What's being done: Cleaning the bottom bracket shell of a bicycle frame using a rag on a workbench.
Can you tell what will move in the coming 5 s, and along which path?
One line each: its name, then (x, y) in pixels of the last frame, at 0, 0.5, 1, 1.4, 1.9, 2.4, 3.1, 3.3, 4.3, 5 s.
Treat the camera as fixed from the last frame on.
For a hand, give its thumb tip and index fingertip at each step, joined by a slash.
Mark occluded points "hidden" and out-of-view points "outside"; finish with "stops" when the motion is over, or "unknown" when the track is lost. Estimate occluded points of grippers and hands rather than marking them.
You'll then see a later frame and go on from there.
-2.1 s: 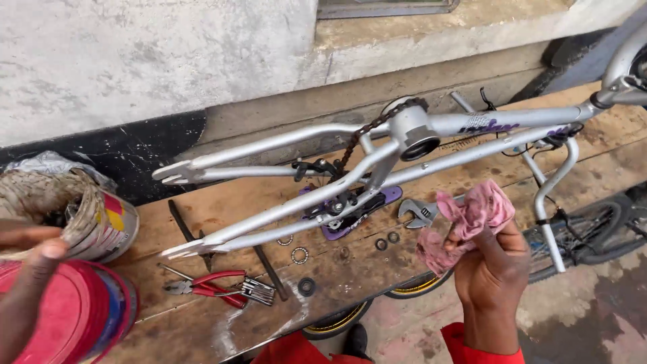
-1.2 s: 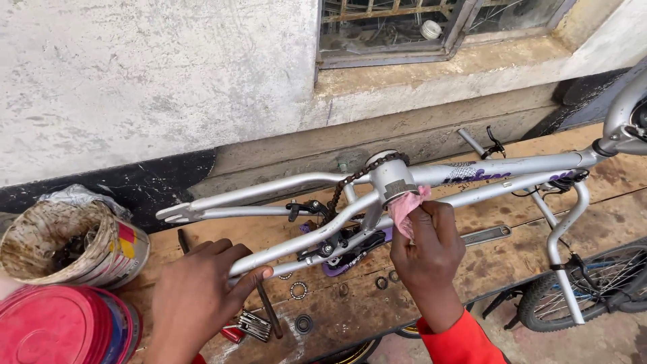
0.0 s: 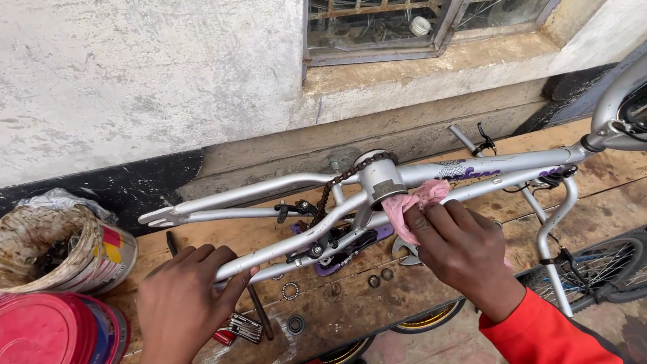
silver bicycle frame: (381, 180) (381, 180) (383, 180) (382, 180) (384, 183) (383, 232) (430, 284) (429, 292) (434, 344) (424, 346)
pink rag: (412, 204) (408, 204) (412, 204) (418, 220) (366, 259) (383, 314) (431, 349) (423, 356) (532, 287) (460, 320)
left hand: (249, 270)/(228, 270) (245, 272)/(228, 268) (245, 270)/(227, 268) (263, 265)/(243, 254) (334, 242)/(325, 233) (334, 291)/(325, 272) (347, 320)/(357, 296) (351, 337)/(363, 297) (363, 317)/(353, 327) (351, 327)/(356, 349)
right hand: (428, 218)/(411, 208) (410, 207)/(419, 214) (400, 194)/(413, 206) (421, 220)/(421, 211) (390, 218)/(377, 225) (413, 285)/(388, 272) (455, 319)/(428, 330) (451, 331)/(415, 315) (530, 278)/(510, 251) (453, 303)/(448, 315)

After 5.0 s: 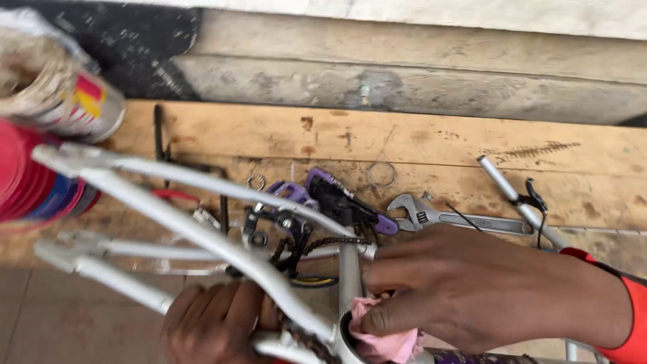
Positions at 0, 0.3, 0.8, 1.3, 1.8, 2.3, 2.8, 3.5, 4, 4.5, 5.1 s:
silver bicycle frame: (342, 334) (334, 346) (309, 322) (308, 315) (318, 362) (318, 358) (319, 361) (323, 353) (320, 353) (318, 350) (316, 348)
pink rag: (386, 339) (398, 343) (374, 324) (353, 307) (334, 292) (345, 358) outside outside outside outside outside
left hand: (257, 277)/(256, 302) (253, 282)/(243, 314) (251, 301)/(238, 326) (255, 295)/(244, 319) (243, 304)/(235, 334) (240, 299)/(235, 329) (241, 302)/(235, 331) (239, 302)/(234, 330) (239, 305)/(232, 331) (242, 303)/(233, 332) (246, 301)/(234, 329)
right hand: (388, 313)/(375, 323) (389, 345)/(394, 333) (383, 285)/(377, 283) (358, 280)/(367, 275) (355, 326)/(342, 328) outside/(335, 354) outside/(347, 356) outside/(356, 359) outside/(365, 354) outside/(362, 361) outside

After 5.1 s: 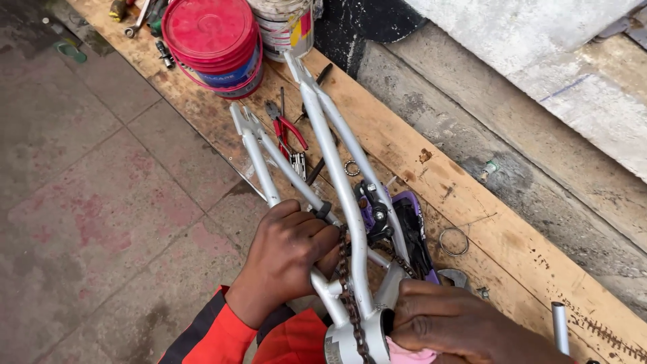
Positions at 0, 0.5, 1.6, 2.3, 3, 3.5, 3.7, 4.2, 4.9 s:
silver bicycle frame: (364, 315) (369, 317) (369, 317) (366, 314) (367, 311) (373, 312) (374, 307) (373, 314) (366, 318)
pink rag: (409, 354) (414, 349) (422, 327) (395, 314) (412, 289) (439, 307) (424, 326) (453, 333) (395, 314)
left hand: (338, 243)/(317, 254) (337, 243)/(318, 256) (338, 238)/(318, 253) (336, 238)/(318, 254) (338, 234)/(317, 250) (341, 230)/(322, 248) (340, 227)/(324, 246) (337, 231)/(322, 250) (332, 237)/(317, 253)
right hand: (421, 360)/(394, 350) (387, 342)/(396, 336) (432, 348)/(429, 336) (386, 308)/(401, 312) (393, 308)/(410, 312) (460, 321)/(430, 302) (450, 300)/(425, 296) (453, 342)/(445, 311) (416, 335)/(393, 322)

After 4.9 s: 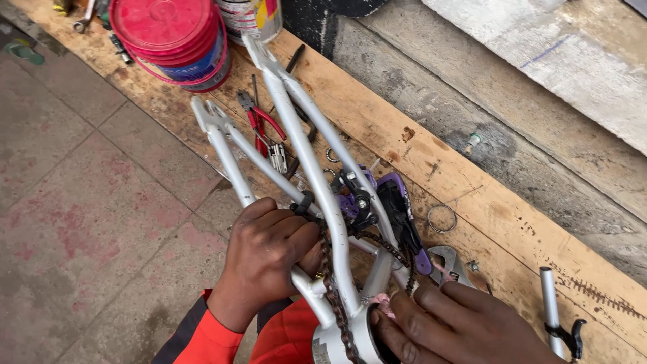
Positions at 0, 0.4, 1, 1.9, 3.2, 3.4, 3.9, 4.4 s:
silver bicycle frame: (352, 313) (347, 313) (353, 310) (360, 299) (351, 303) (351, 306) (347, 303) (355, 301)
pink rag: (382, 305) (396, 311) (417, 320) (408, 317) (407, 329) (397, 338) (392, 317) (397, 317)
right hand: (405, 324)/(381, 314) (388, 343)/(392, 355) (406, 334)/(416, 333) (400, 319)/(427, 327) (402, 319)/(399, 310) (393, 338)/(396, 326) (384, 323)/(402, 317) (376, 328)/(434, 331)

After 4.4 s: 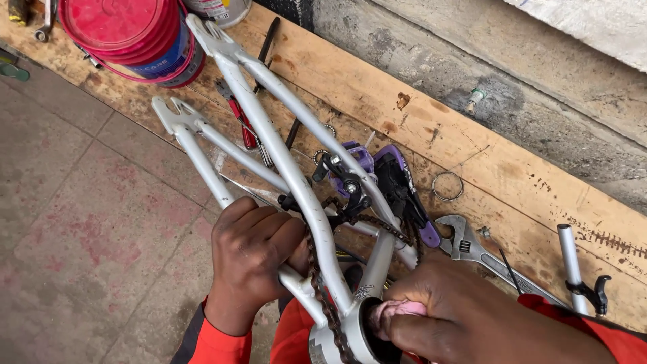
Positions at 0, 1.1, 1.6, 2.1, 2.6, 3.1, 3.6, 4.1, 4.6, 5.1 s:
silver bicycle frame: (345, 308) (354, 317) (325, 251) (325, 251) (350, 321) (342, 315) (340, 325) (340, 331) (336, 324) (349, 320)
pink rag: (396, 314) (472, 320) (431, 305) (425, 298) (387, 312) (394, 333) (380, 362) outside (415, 325) (386, 328)
left hand: (294, 225)/(282, 253) (284, 313)/(307, 260) (407, 310)/(388, 313) (348, 343)/(331, 295) (362, 350)/(350, 284) (370, 344)/(344, 264) outside/(329, 258) outside/(312, 268) outside/(305, 261) outside/(315, 255)
right hand: (375, 328)/(436, 326) (503, 323)/(515, 301) (431, 307)/(442, 290) (439, 299)/(425, 285) (382, 341)/(382, 322) (385, 351)/(362, 324) outside/(400, 350) outside/(376, 353) (414, 340)/(409, 314) (385, 327)/(373, 313)

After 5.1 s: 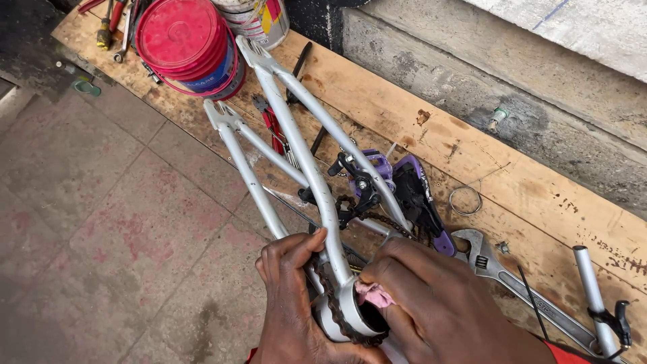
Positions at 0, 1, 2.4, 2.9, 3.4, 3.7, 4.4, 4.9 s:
silver bicycle frame: (344, 285) (349, 275) (345, 284) (344, 281) (343, 275) (338, 279) (328, 285) (333, 282)
pink rag: (375, 295) (371, 282) (439, 291) (410, 232) (423, 248) (412, 262) (385, 297) (461, 267)
left hand: outside/(319, 231) (361, 286)/(325, 224) (375, 320)/(323, 229) (347, 278)/(323, 230) (348, 282)/(321, 229) (315, 282)/(320, 234) (324, 325)/(318, 236) (312, 320)/(327, 236)
right hand: (374, 294)/(365, 283) (369, 288)/(373, 286) (426, 286)/(410, 280) (380, 311)/(369, 294) (376, 322)/(374, 310) (372, 309)/(371, 308) (369, 320)/(371, 317) (462, 261)/(452, 241)

